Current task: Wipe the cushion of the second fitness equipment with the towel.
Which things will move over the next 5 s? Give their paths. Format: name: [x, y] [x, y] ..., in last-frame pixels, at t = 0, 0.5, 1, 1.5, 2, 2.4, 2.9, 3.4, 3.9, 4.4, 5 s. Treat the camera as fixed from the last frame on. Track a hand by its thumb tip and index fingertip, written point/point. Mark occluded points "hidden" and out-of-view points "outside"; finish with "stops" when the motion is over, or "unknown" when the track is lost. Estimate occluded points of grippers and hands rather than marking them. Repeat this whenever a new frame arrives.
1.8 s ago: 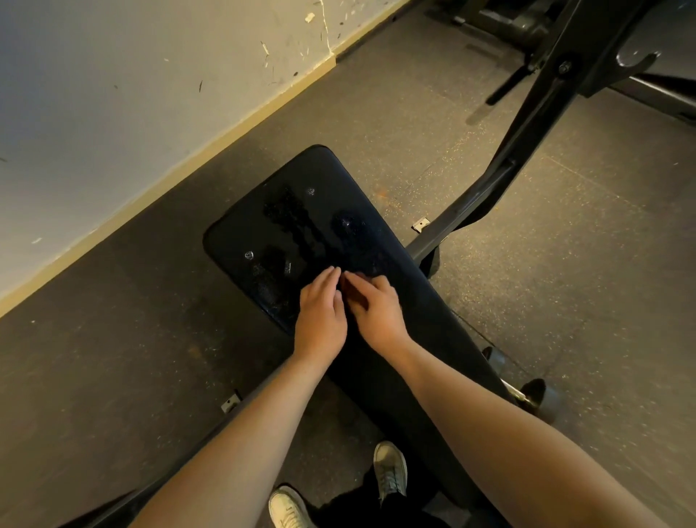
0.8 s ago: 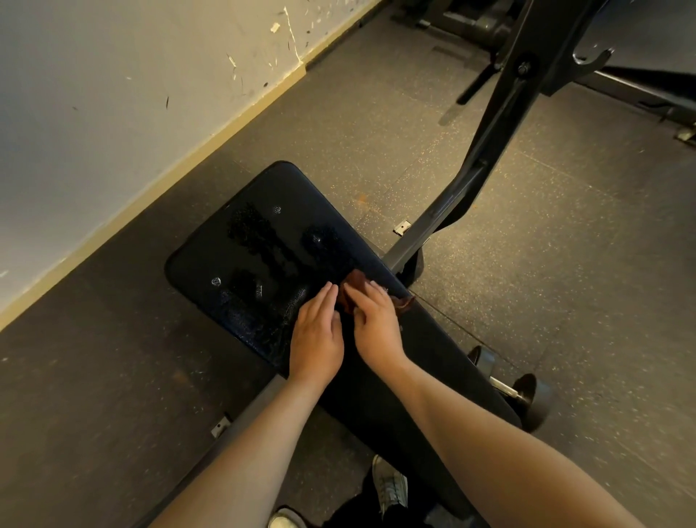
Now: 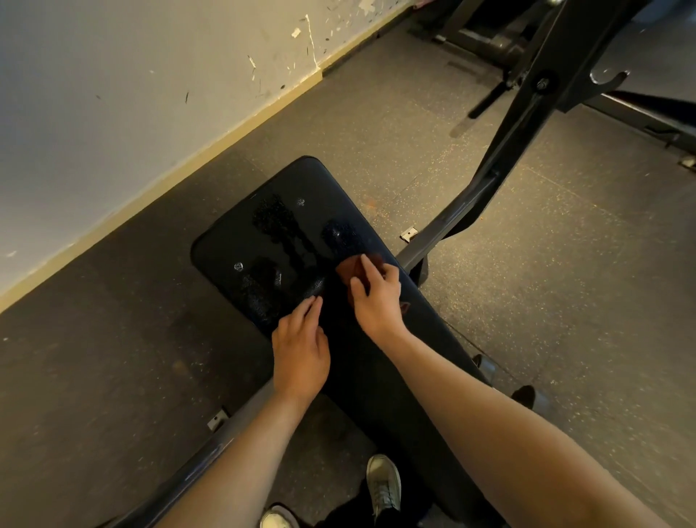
reddish-brown towel: [359, 274] [322, 289] [297, 315] [285, 335] [263, 326] [255, 323] [257, 308] [264, 301] [248, 297] [232, 295] [216, 258]
left hand: [318, 331]/[318, 299] [289, 353]/[285, 317] [274, 361]/[267, 323] [270, 365]/[264, 330] [250, 357]/[242, 318] [242, 351]/[238, 311] [245, 331]/[235, 294] [242, 320]/[235, 295] [227, 314]/[221, 290] [215, 315]/[213, 292] [231, 281]/[208, 245]
right hand: [356, 280]/[363, 256] [326, 293]/[327, 267] [306, 309]/[300, 286] [293, 333]/[288, 310] [269, 321]/[266, 296] [253, 329]/[249, 308] [251, 322]/[241, 307] [266, 315]/[257, 292] [252, 307]/[243, 283] [229, 304]/[218, 291] [241, 252]/[239, 239]

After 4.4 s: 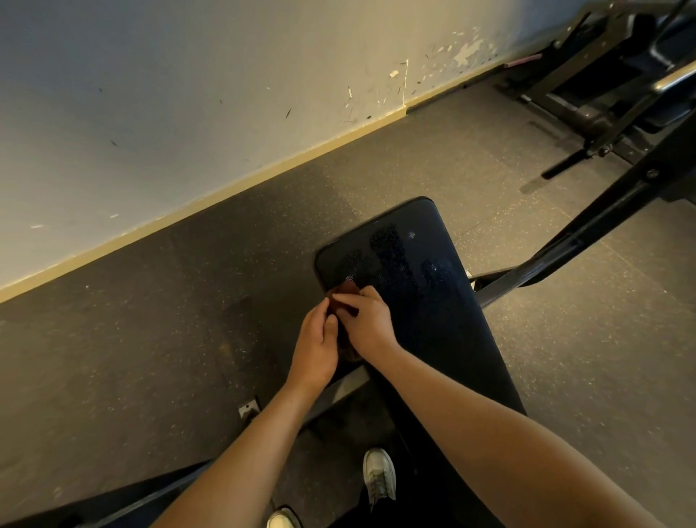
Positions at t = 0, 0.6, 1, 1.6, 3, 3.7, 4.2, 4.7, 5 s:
reddish-brown towel: [344, 302] [339, 268] [343, 270] [336, 265] [364, 264] [434, 290] [460, 304] [453, 297] [438, 268]
left hand: [330, 315]/[327, 296] [346, 290]/[335, 256] [344, 291]/[341, 262] [339, 285]/[337, 256] [352, 301]/[355, 263] [384, 296]/[389, 265] [400, 292]/[408, 263] [412, 285]/[425, 257] [405, 284]/[416, 256]
right hand: [341, 309]/[333, 296] [362, 268]/[360, 256] [363, 277]/[366, 260] [358, 263]/[357, 251] [359, 291]/[359, 261] [441, 278]/[448, 259] [470, 292]/[480, 278] [461, 287]/[471, 271] [434, 268]/[443, 248]

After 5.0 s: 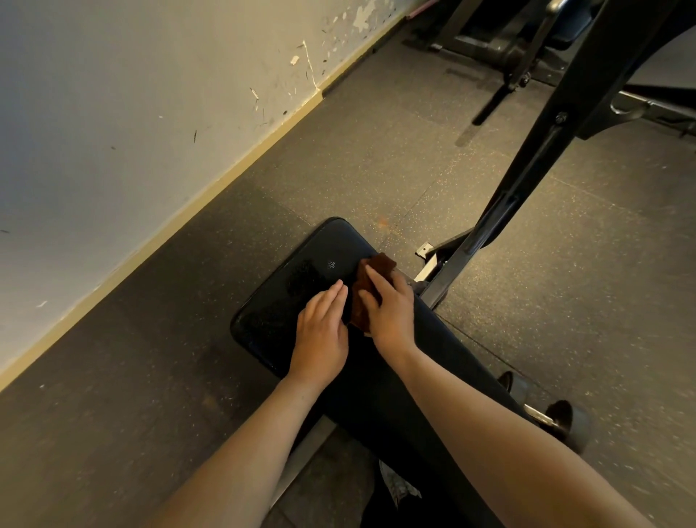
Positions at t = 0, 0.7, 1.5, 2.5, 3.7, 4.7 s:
reddish-brown towel: [371, 290] [399, 307] [345, 252] [341, 280] [334, 298] [339, 307]
left hand: [340, 321]/[342, 286] [344, 320]/[345, 283] [315, 294]/[312, 264] [311, 284]/[306, 260] [315, 291]/[309, 264] [321, 294]/[309, 268]
right hand: [366, 292]/[370, 266] [398, 294]/[406, 273] [336, 265]/[330, 243] [343, 264]/[343, 240] [324, 298]/[316, 278] [338, 280]/[328, 264]

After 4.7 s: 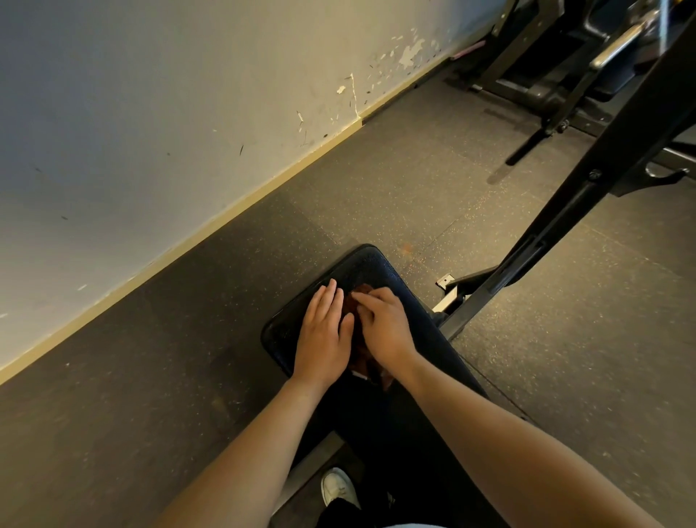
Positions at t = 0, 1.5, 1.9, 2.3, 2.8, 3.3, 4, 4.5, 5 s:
reddish-brown towel: [362, 329] [357, 284] [341, 299] [300, 333] [282, 349] [277, 349] [348, 254] [344, 260] [332, 274]
left hand: [348, 315]/[339, 288] [329, 299]/[327, 273] [309, 312]/[310, 287] [276, 342]/[277, 314] [262, 354]/[265, 325] [257, 347]/[263, 321] [351, 256]/[355, 235] [345, 255]/[345, 238] [335, 269]/[335, 253]
right hand: [365, 303]/[357, 286] [355, 276]/[356, 249] [339, 295]/[338, 264] [295, 335]/[289, 307] [278, 352]/[274, 320] [276, 334]/[272, 311] [359, 258]/[355, 247] [367, 261]/[369, 247] [347, 272]/[352, 254]

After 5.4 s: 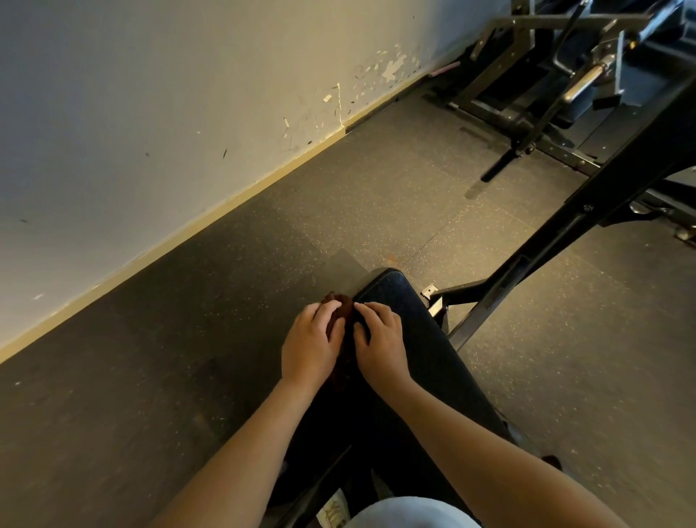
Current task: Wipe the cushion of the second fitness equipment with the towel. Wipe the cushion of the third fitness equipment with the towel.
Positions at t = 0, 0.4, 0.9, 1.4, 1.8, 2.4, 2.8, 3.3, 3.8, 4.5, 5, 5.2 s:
reddish-brown towel: [338, 320] [317, 340] [300, 400] [302, 389] [310, 388] [384, 330] [332, 370] [353, 480] outside outside outside outside
left hand: [339, 319]/[336, 302] [318, 340]/[316, 321] [305, 407]/[295, 386] [315, 409]/[304, 378] [323, 404]/[308, 375] [353, 386]/[334, 350] [329, 417]/[320, 385] [349, 508]/[341, 470] outside outside outside outside
right hand: [357, 323]/[356, 302] [333, 353]/[334, 326] [320, 395]/[320, 366] [331, 400]/[328, 376] [343, 392]/[336, 367] [389, 317]/[387, 295] [336, 372]/[329, 341] [351, 463]/[338, 444] outside outside outside outside

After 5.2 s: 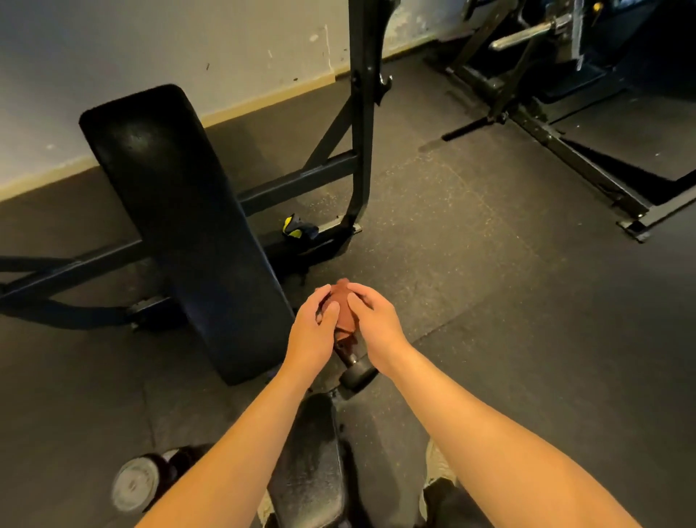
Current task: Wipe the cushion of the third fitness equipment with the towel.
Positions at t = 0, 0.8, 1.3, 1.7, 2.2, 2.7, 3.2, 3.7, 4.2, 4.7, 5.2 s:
reddish-brown towel: [341, 312] [331, 211] [246, 132] [205, 116] [202, 115] [207, 123] [215, 135] [224, 151] [226, 157] [225, 158] [229, 167]
left hand: [333, 301]/[328, 282] [310, 190]/[305, 177] [230, 122]/[224, 116] [195, 111]/[189, 108] [187, 107]/[179, 105] [190, 106]/[182, 103] [208, 130]/[198, 122] [218, 155]/[208, 151] [221, 166]/[211, 162] [223, 170]/[214, 161] [228, 184]/[219, 179]
right hand: [353, 296]/[347, 285] [328, 188]/[318, 179] [247, 125]/[239, 115] [207, 108]/[200, 100] [203, 120]/[196, 109] [208, 129]/[199, 117] [217, 140]/[207, 130] [225, 159]/[216, 148] [227, 165]/[219, 154] [224, 161]/[217, 152] [229, 172]/[223, 162]

